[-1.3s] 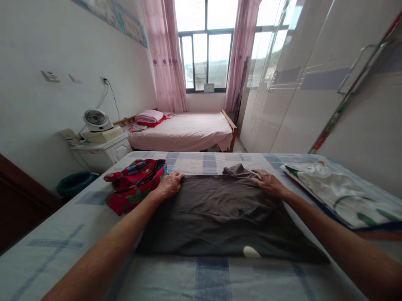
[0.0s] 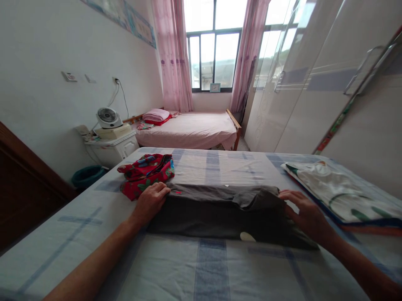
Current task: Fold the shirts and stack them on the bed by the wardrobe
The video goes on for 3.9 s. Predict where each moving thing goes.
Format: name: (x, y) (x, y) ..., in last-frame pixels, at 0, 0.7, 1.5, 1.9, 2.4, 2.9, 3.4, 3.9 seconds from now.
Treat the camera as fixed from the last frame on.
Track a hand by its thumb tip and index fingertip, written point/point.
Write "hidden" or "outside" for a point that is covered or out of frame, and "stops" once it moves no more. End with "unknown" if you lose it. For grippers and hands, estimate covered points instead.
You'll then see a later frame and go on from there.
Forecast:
dark gray printed T-shirt: (223, 212) (222, 213) (220, 212) (220, 212) (223, 212) (252, 212) (253, 212) (260, 211)
left hand: (163, 197)/(170, 195) (185, 196)/(185, 185) (173, 192)/(168, 185) (174, 192)/(169, 186) (184, 181)/(185, 173) (234, 188)/(234, 181) (224, 193)/(225, 186) (232, 204)/(232, 192)
right hand: (284, 207)/(277, 204) (254, 198)/(253, 188) (256, 197)/(256, 188) (257, 196)/(255, 188) (256, 196)/(255, 188) (264, 199)/(257, 188) (269, 191)/(257, 191) (277, 189)/(274, 187)

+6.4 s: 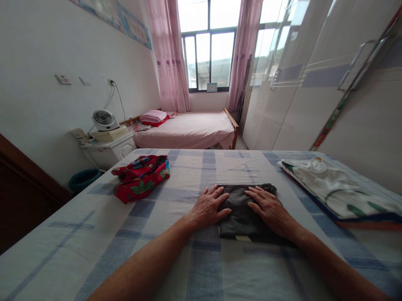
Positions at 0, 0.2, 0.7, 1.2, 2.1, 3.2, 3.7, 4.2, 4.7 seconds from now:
dark gray printed T-shirt: (251, 213) (252, 213) (253, 213) (253, 213) (252, 213) (237, 193) (241, 197) (248, 201) (241, 195)
left hand: (230, 211)/(230, 195) (231, 212)/(230, 195) (229, 208)/(228, 194) (222, 196)/(222, 188) (228, 203)/(230, 193) (219, 176)/(221, 162) (229, 185)/(232, 164) (234, 188)/(238, 165) (233, 186)/(234, 162)
right hand: (250, 204)/(246, 193) (256, 198)/(254, 188) (259, 197)/(257, 188) (259, 197)/(256, 188) (259, 197)/(257, 188) (245, 227)/(240, 192) (244, 212)/(238, 210) (242, 217)/(234, 208) (256, 210)/(238, 196)

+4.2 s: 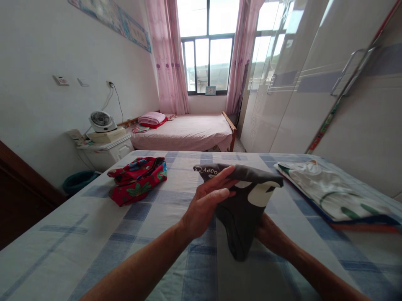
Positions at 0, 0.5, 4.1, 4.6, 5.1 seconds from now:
dark gray printed T-shirt: (243, 203) (236, 197) hidden (330, 188) (330, 188)
left hand: (229, 191)/(234, 168) (228, 189)/(230, 165) (204, 193)/(209, 192) stops
right hand: (238, 220)/(230, 210) (251, 212)/(234, 199) unknown

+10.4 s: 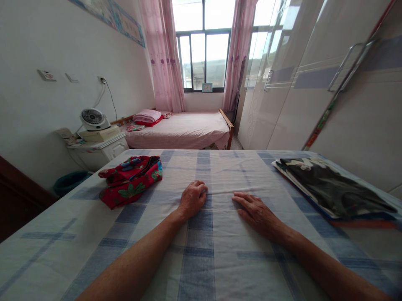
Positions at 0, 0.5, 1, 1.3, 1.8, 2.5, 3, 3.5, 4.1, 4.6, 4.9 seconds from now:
right hand: (240, 210)/(232, 200) (241, 210)/(232, 200) (241, 210)/(232, 201) (241, 210)/(233, 201) (241, 210)/(233, 201) (241, 210)/(233, 201) (242, 210)/(233, 201) (242, 210)/(233, 201) (241, 210)/(232, 201) (247, 202)/(240, 193) (249, 197)/(244, 190)

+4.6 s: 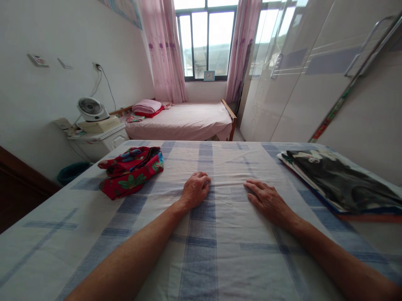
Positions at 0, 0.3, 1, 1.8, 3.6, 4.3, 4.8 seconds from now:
red tropical print shirt: (132, 171) (132, 171) (126, 171) (179, 201) (215, 174) (220, 199) (226, 183)
left hand: (206, 185)/(212, 183) (206, 185)/(212, 183) (148, 155)/(149, 154) (204, 172)/(208, 174) (176, 139)/(182, 139) (164, 171)/(168, 159) unknown
right hand: (250, 194)/(243, 186) (253, 189)/(247, 182) (252, 179)/(251, 173) (254, 179)/(250, 174) (235, 179)/(229, 171) (255, 199)/(253, 195) (344, 159)/(318, 156)

